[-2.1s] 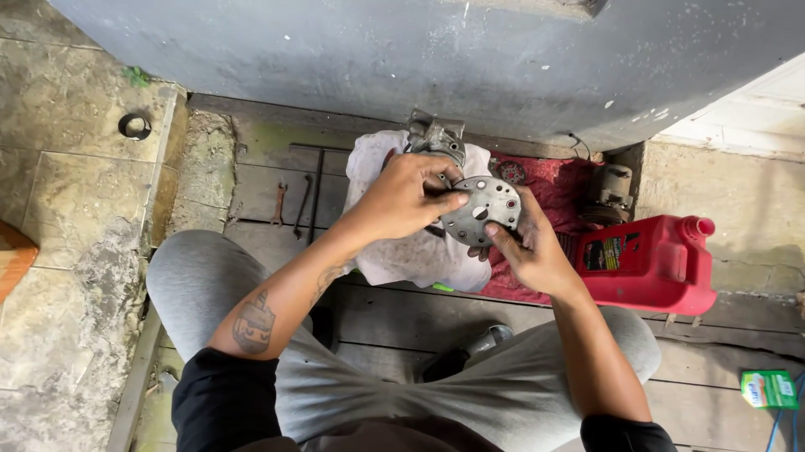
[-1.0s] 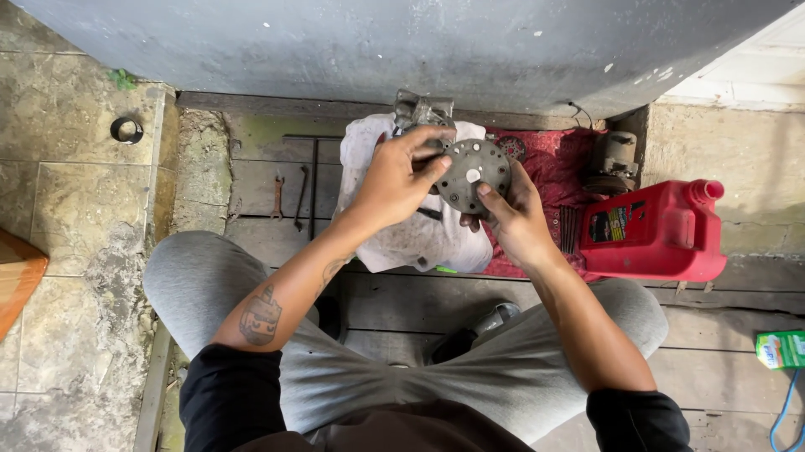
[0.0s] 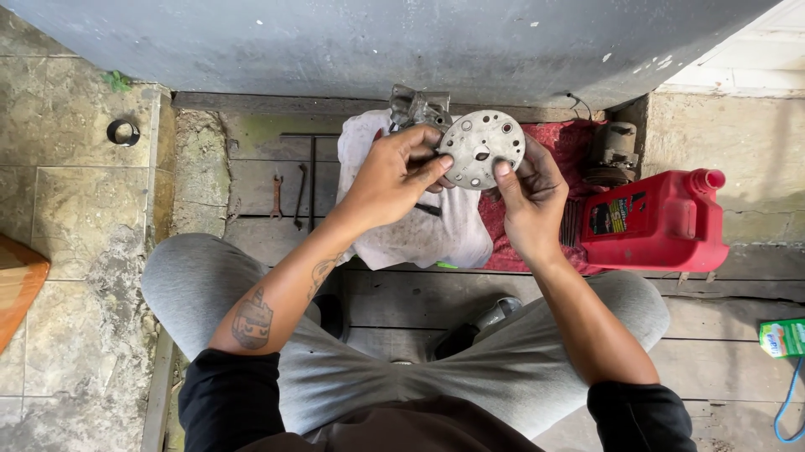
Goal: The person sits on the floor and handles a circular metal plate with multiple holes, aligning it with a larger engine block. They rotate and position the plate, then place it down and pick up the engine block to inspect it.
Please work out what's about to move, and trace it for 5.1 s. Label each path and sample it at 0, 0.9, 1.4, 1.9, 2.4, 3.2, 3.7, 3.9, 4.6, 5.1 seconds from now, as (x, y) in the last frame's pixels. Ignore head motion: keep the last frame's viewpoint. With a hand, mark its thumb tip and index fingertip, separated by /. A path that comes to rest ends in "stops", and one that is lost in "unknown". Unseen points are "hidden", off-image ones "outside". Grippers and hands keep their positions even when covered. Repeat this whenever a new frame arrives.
round metal plate with holes: (482, 151) (472, 173) (465, 186) (472, 160) (464, 176) (473, 168) (471, 171) (472, 173) (467, 178) (498, 155)
left hand: (448, 163)/(454, 146) (448, 156)/(453, 172) (450, 168)/(447, 173) (453, 163)/(456, 120) (461, 174)/(460, 146) (444, 153)/(457, 142) (443, 185)/(455, 142) (450, 183)/(456, 143) (449, 151)/(455, 165) (442, 174)/(485, 140)
right hand: (501, 162)/(514, 131) (503, 160)/(492, 146) (508, 154)/(490, 171) (492, 171)/(505, 133) (489, 174)/(494, 156) (492, 166)/(490, 149) (483, 172)/(491, 156) (502, 160)/(493, 155) (516, 156)/(497, 173) (521, 157)/(510, 134)

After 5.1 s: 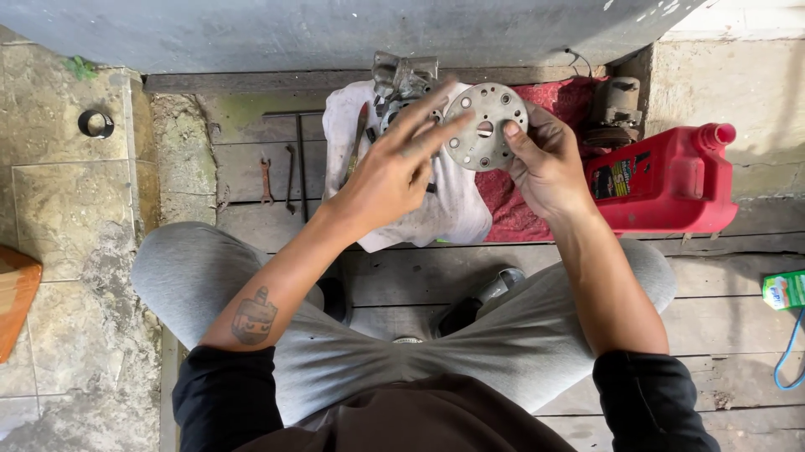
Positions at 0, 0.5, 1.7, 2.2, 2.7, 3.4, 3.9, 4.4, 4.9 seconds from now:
round metal plate with holes: (485, 128) (475, 125) (458, 123) (466, 125) (467, 126) (478, 146) (473, 143) (451, 104) (438, 88)
left hand: (427, 152)/(469, 113) (439, 139)/(456, 134) (431, 132)/(425, 123) (421, 132)/(434, 121) (428, 149)/(431, 118) (442, 165)/(443, 117) (441, 159)/(437, 118) (434, 143)/(442, 127) (425, 135)/(432, 112)
right hand: (509, 129)/(497, 104) (510, 151)/(495, 89) (502, 132)/(502, 110) (511, 132)/(497, 119) (494, 145)/(527, 95) (514, 118)/(514, 112) (497, 124)/(493, 112) (483, 138)/(502, 94) (449, 153)/(433, 130)

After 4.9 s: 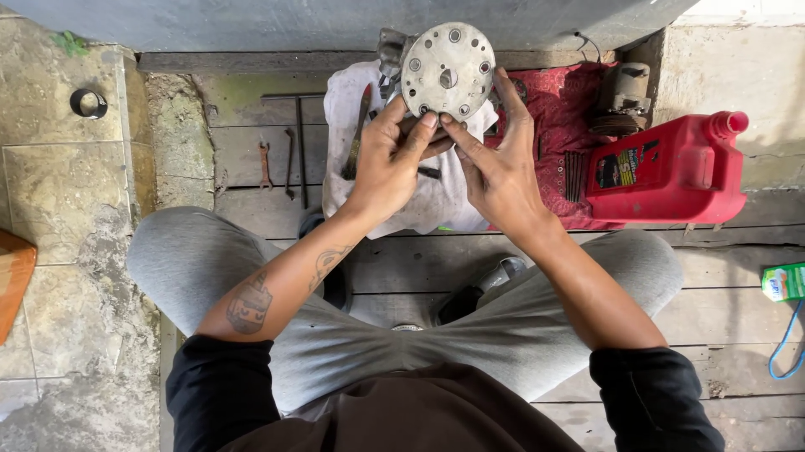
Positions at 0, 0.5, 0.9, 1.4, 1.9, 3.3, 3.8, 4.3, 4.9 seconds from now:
round metal plate with holes: (448, 74) (440, 67) (440, 68) (474, 101) (467, 139) (477, 109) (493, 89) (534, 103) (549, 108)
left hand: (434, 124)/(441, 99) (427, 114)/(432, 91) (421, 112)/(422, 84) (442, 133)/(454, 114) (444, 127)/(440, 138) (441, 144)/(435, 86) (458, 137)/(460, 130) (384, 75)/(384, 42) (318, 71)/(323, 45)
right hand: (457, 143)/(441, 119) (457, 146)/(454, 104) (464, 135)/(458, 92) (495, 116)/(528, 68) (485, 132)/(491, 105) (495, 140)/(523, 78) (510, 126)/(542, 59) unknown

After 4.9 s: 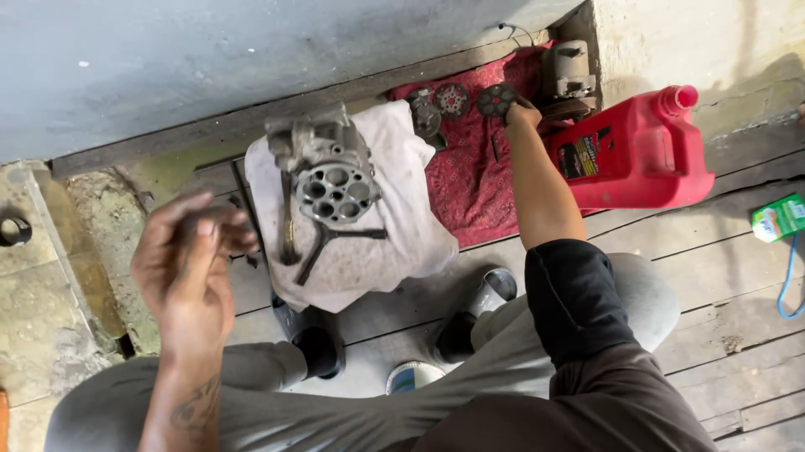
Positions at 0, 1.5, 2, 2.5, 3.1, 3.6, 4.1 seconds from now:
round metal plate with holes: (497, 102) (516, 93) stops
gray metal engine block (compressor body): (326, 169) (326, 169) (326, 169) (376, 171) (377, 174) (390, 176) (398, 162)
left hand: (204, 229)/(202, 196) (168, 275)/(158, 239) (353, 180)/(324, 128) (366, 180)/(333, 134) (365, 190)/(343, 144) (392, 213)/(347, 147) (420, 202)/(354, 146)
right hand: (513, 102)/(514, 97) (522, 52)/(526, 60) (433, 160)/(431, 109) (404, 186)/(414, 128) (415, 195)/(398, 129) (404, 222)/(425, 139) (401, 218)/(432, 149)

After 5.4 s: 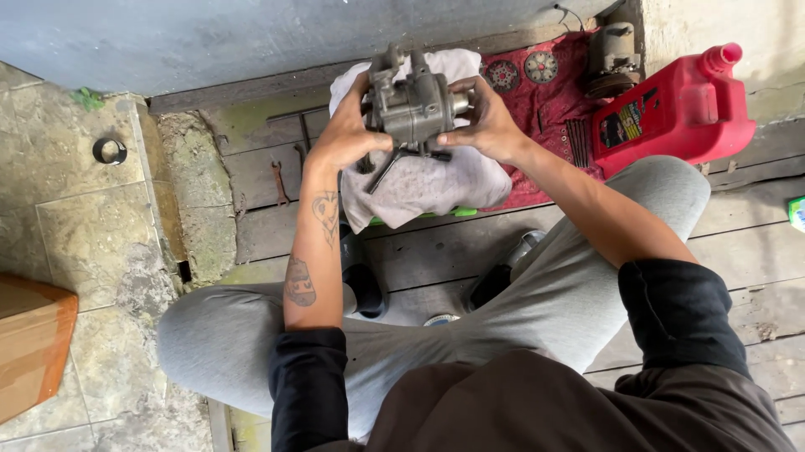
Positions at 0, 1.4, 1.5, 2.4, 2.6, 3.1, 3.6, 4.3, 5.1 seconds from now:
gray metal engine block (compressor body): (415, 103) (433, 105) (433, 106) (427, 107) (427, 107) (428, 108) (430, 107) stops
left hand: (389, 145)/(378, 71) (413, 144)/(403, 72) (412, 144)/(403, 72) (408, 147)/(396, 79) (415, 150)/(396, 82) (412, 155)/(401, 90) stops
right hand: (441, 145)/(448, 92) (451, 148)/(459, 74) (453, 146)/(462, 72) (451, 147)/(458, 69) (454, 150)/(456, 72) (455, 154)/(459, 72) (461, 152)/(462, 70) stops

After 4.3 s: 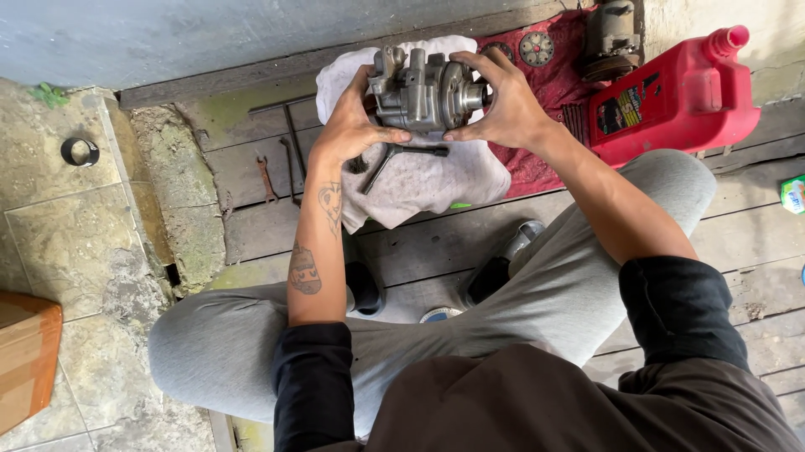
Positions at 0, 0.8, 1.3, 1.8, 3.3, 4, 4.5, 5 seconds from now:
left hand: (408, 145)/(392, 75) (409, 143)/(392, 76) (413, 143)/(374, 43) (445, 111)/(420, 42) (439, 105)/(419, 50) stops

